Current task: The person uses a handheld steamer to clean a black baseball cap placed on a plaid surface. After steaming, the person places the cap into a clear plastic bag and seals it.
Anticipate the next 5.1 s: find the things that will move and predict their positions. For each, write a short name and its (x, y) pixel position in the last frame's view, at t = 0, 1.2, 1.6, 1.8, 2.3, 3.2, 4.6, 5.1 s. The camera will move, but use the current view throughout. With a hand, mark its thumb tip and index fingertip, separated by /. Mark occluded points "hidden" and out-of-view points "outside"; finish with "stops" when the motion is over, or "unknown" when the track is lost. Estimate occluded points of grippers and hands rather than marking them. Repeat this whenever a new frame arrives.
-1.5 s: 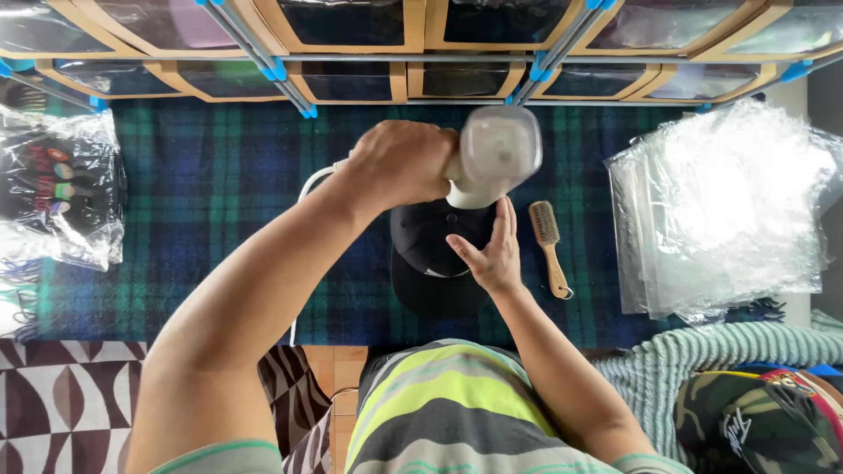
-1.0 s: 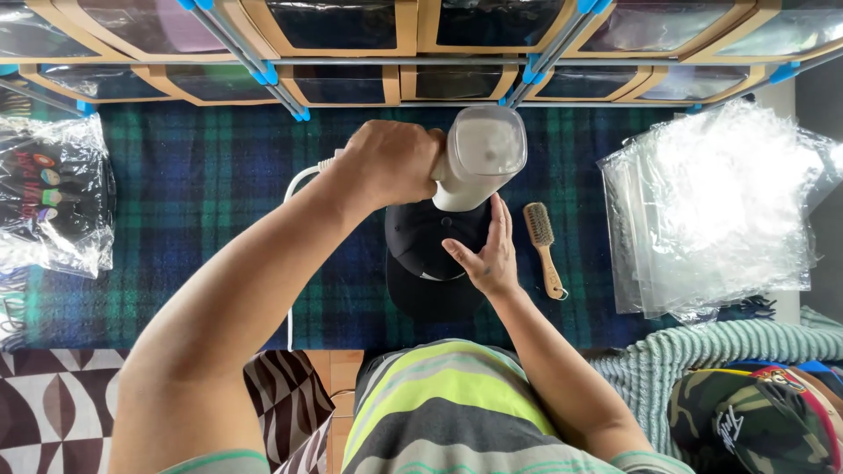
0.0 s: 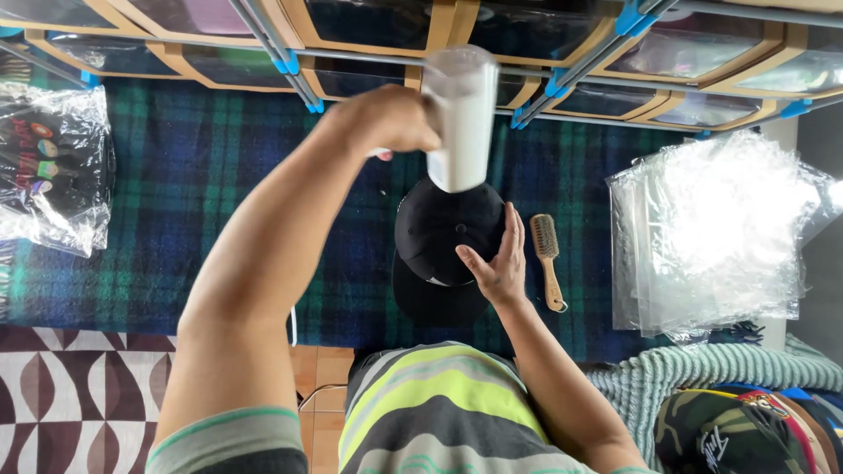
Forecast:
white handheld steamer: (456, 121) (341, 219) (347, 240) (399, 202) (444, 171) (393, 183) (347, 189) (407, 213)
left hand: (438, 146)/(430, 133) (347, 238)/(340, 243) (357, 266)/(347, 239) (401, 238)/(372, 236) (425, 212)/(398, 201) (390, 224)/(370, 223) (341, 213)/(338, 217) (435, 259)/(417, 244)
right hand: (462, 248)/(510, 205) (476, 211)/(491, 181) (477, 210)/(490, 181) (474, 206)/(488, 179) (473, 198)/(483, 175) (482, 197)/(487, 173) (476, 201)/(482, 178) (419, 312)/(427, 252)

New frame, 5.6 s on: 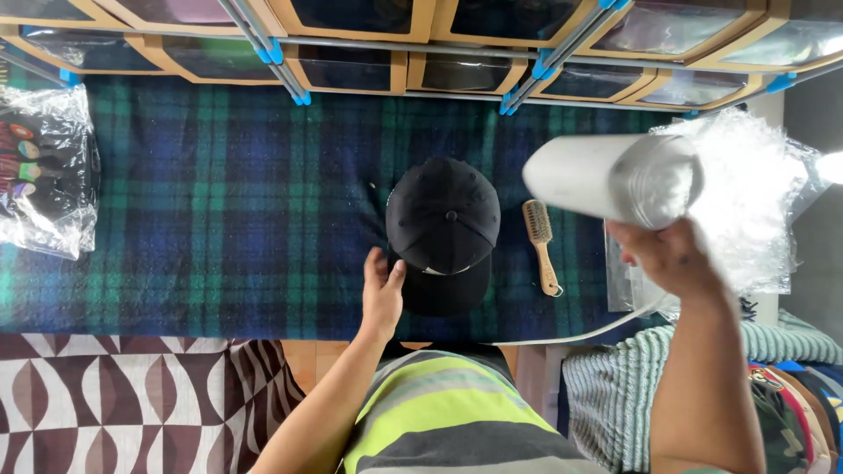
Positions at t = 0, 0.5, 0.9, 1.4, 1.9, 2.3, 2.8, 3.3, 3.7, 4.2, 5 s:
white handheld steamer: (616, 182) (490, 142) (488, 144) (542, 211) (527, 179) (518, 175) (535, 152) (548, 204) (540, 226) (546, 201) (544, 161)
left hand: (400, 262)/(378, 249) (389, 264)/(391, 255) (389, 263)/(391, 255) (417, 218)/(409, 187) (438, 163)/(439, 157) (439, 158)/(437, 158) (438, 158)/(436, 161) stops
right hand: (617, 230)/(614, 219) (495, 182)/(513, 168) (494, 182)/(514, 174) (557, 218)/(549, 237) (520, 224)/(539, 215) (509, 219)/(531, 211) (544, 172)/(550, 190) (561, 214)/(548, 227) (550, 237)/(532, 259) (558, 227)/(557, 242) (559, 167)/(549, 183)

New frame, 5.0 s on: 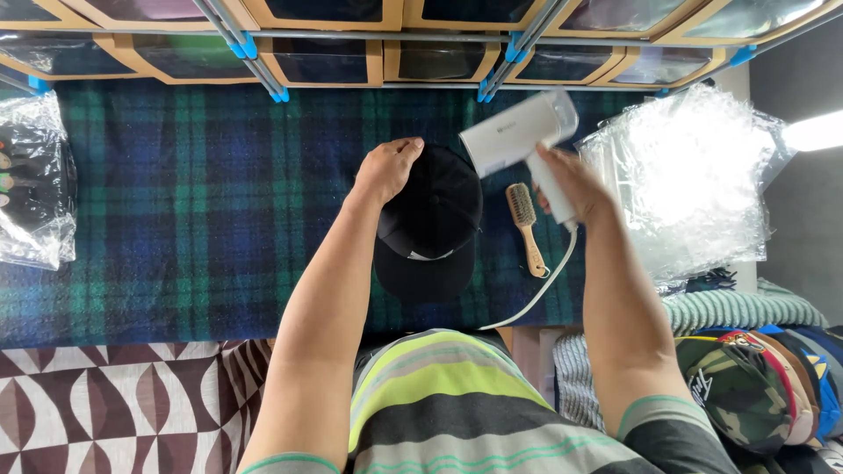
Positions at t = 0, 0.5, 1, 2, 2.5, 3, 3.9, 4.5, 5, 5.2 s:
white handheld steamer: (524, 140) (538, 211) (511, 140) (492, 151) (477, 129) (522, 210) (515, 160) (514, 201) (356, 136) (418, 142)
left hand: (417, 146)/(416, 146) (417, 144)/(418, 146) (417, 142)/(416, 146) (420, 146)/(419, 147) (417, 145)/(419, 145) (419, 145)/(417, 144) (419, 148)/(417, 148) (417, 212)/(418, 199) (348, 196)/(346, 165) (392, 188)/(384, 166)
right hand: (539, 144)/(531, 162) (555, 228)/(545, 247) (529, 144)/(521, 164) (489, 190)/(508, 182) (475, 163)/(491, 156) (533, 218)/(524, 241) (533, 165)/(529, 183) (520, 237)/(503, 238) (425, 213)/(442, 190) (428, 216)/(461, 191)

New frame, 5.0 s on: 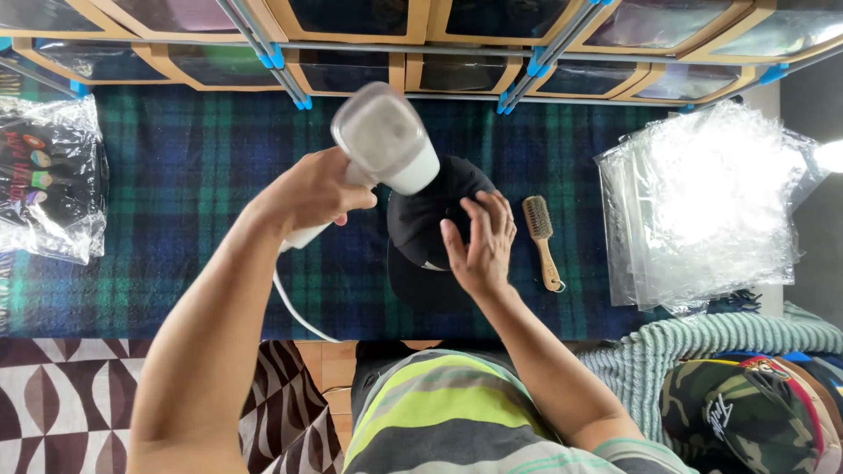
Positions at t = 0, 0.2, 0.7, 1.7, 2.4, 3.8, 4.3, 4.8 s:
white handheld steamer: (382, 145) (442, 153) (478, 151) (471, 145) (343, 175) (366, 209) (422, 159) (340, 263)
left hand: (371, 204)/(370, 173) (415, 197)/(408, 175) (421, 170)/(428, 155) (412, 175)/(415, 165) (352, 215)/(331, 217) (372, 246)/(344, 240) (400, 199)/(379, 183) (360, 287)/(363, 305)
right hand: (445, 223)/(464, 200) (448, 226)/(481, 202) (447, 228)/(481, 215) (478, 216)/(488, 210) (470, 190)/(470, 162) (448, 173)/(445, 155) (460, 167)/(456, 154) (462, 162)/(456, 154)

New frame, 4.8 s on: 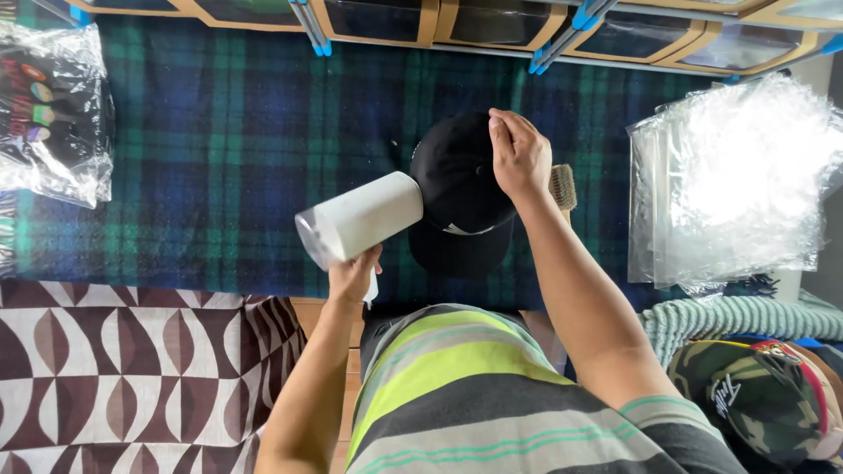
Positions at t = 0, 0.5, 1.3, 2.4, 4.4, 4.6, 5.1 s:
white handheld steamer: (360, 221) (459, 197) (396, 258) (391, 266) (537, 261) (528, 263) (551, 258)
left hand: (379, 246)/(381, 265) (439, 240)/(420, 219) (415, 260)/(378, 245) (426, 271)/(412, 251) (487, 122)/(489, 110) stops
right hand: (497, 118)/(489, 110) (484, 128)/(479, 110) (488, 126)/(481, 107) (514, 124)/(514, 102) (517, 288)/(537, 270) (510, 284)/(533, 271) (540, 273)/(541, 267)

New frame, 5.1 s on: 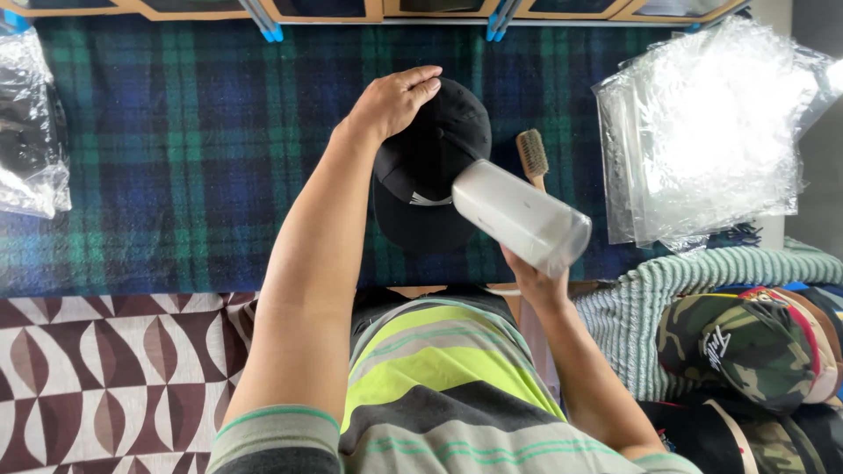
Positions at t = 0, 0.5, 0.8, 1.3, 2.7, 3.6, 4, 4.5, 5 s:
white handheld steamer: (520, 219) (507, 238) (413, 242) (376, 235) (458, 247) (363, 222) (525, 221) (493, 231) (489, 261)
left hand: (435, 80)/(437, 70) (383, 215)/(387, 211) (378, 223)/(389, 224) (367, 225)/(387, 223) (376, 225)/(382, 229) (357, 223)/(381, 227) (379, 224)/(383, 228) (395, 135)/(393, 105) (368, 99)/(374, 93)
right hand: (511, 237)/(510, 229) (503, 265)/(522, 262) (434, 276)/(450, 245) (399, 263)/(417, 234) (472, 276)/(490, 251) (390, 252)/(408, 223) (521, 257)/(541, 238) (486, 248)/(516, 227) (508, 276)/(522, 257)

